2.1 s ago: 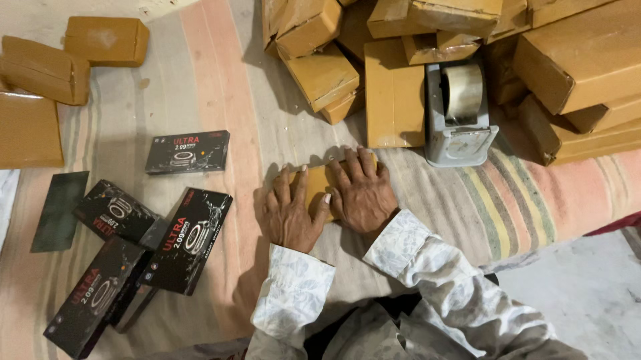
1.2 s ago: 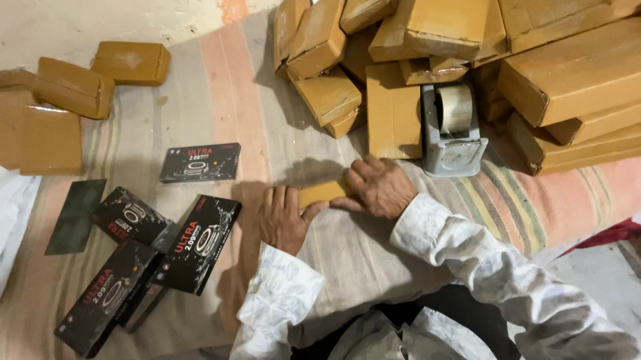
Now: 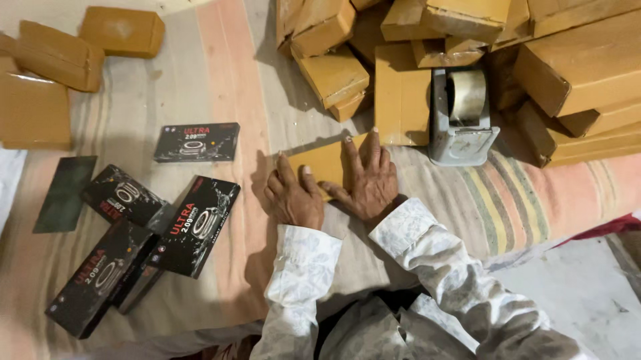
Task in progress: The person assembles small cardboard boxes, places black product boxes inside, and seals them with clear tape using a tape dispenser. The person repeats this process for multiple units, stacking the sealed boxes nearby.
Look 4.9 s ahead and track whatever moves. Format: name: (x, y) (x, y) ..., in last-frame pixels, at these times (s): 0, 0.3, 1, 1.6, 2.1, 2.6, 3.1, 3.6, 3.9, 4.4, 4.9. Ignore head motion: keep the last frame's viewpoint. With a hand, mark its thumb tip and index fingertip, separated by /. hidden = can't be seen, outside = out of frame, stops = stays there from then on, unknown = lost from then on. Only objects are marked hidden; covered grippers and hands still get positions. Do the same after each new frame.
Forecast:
small taped brown cardboard box: (327, 168) (326, 175) (331, 180) (332, 184) (331, 185) (331, 184) (330, 184) (330, 186) (328, 190) (334, 190) (322, 184)
left hand: (308, 172)/(282, 156) (335, 204)/(306, 167) (326, 168)/(306, 166) (317, 171)/(307, 166) (318, 172)/(304, 168) (318, 170)/(305, 166) (311, 171)/(304, 166) (311, 168)/(309, 157) (305, 162)/(300, 167) (341, 222)/(322, 192) (315, 199)/(310, 172)
right hand: (330, 188)/(350, 138) (342, 204)/(347, 147) (335, 168)/(356, 144) (331, 174)/(357, 157) (340, 165)/(354, 157) (339, 163)/(354, 157) (346, 162)/(353, 156) (321, 169)/(321, 159) (337, 161)/(349, 152) (335, 227)/(331, 187) (343, 194)/(333, 169)

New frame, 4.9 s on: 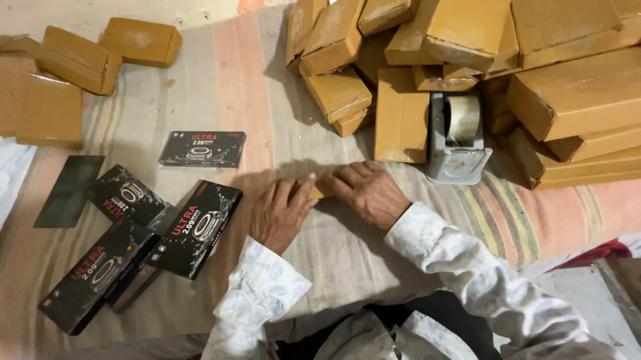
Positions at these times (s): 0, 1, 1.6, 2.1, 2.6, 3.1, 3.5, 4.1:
left hand: (313, 203)/(309, 176) (315, 185)/(302, 166) (320, 221)/(299, 181) (293, 205)/(276, 186) (325, 188)/(302, 166) (323, 177)/(303, 172) (314, 177)/(304, 173) (315, 178)/(302, 176)
right hand: (340, 199)/(332, 174) (317, 188)/(325, 162) (346, 220)/(348, 174) (374, 207)/(369, 183) (332, 186)/(339, 162) (326, 181)/(340, 161) (337, 178)/(338, 165) (338, 178)/(339, 165)

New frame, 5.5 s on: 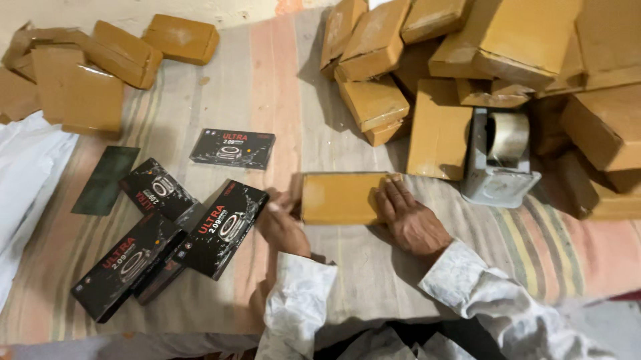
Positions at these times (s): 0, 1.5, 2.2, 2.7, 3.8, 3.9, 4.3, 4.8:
small taped brown cardboard box: (346, 198) outside outside outside outside outside hidden hidden
black ULTRA product box: (232, 149) (232, 149) (234, 127) (256, 115) (257, 113) (258, 113) (274, 143) (270, 121)
flat brown cardboard box: (93, 100) (93, 100) (84, 79) (184, 120) (259, 169) stops
brown cardboard box with tucked flap: (122, 55) (122, 55) (122, 55) (122, 55) (122, 55) (122, 55) (124, 38) (161, 89)
left hand: (271, 205)/(284, 196) (256, 178)/(257, 176) (73, 107)/(43, 135) (139, 138)/(141, 141) (138, 89)/(135, 95) (143, 81)/(130, 82) (163, 68)/(117, 39) (182, 107)/(165, 92)
right hand: (381, 224)/(381, 186) (275, 186)/(284, 147) (263, 169)/(270, 130) (279, 153)/(300, 124) (277, 162)/(293, 125) (279, 162)/(295, 125) (296, 188)/(312, 154) (289, 166)/(306, 135)

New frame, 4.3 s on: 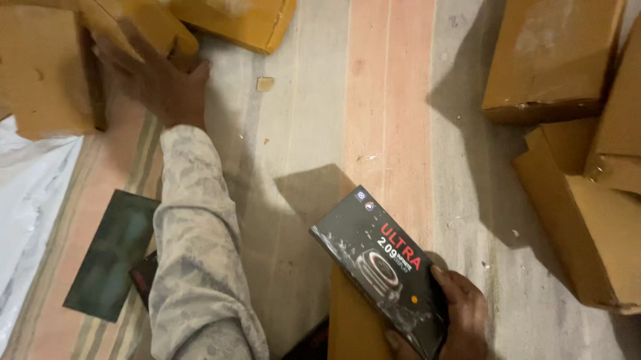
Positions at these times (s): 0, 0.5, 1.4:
black ULTRA product box: (384, 268) (398, 278) (378, 271)
brown cardboard box with tucked flap: (140, 26) (199, 144) (303, 208)
left hand: (205, 68)/(129, 30) (231, 168)/(205, 147) (256, 54)/(251, 39)
right hand: (403, 329)/(441, 279) (408, 323)/(451, 275) (375, 323)/(425, 271)

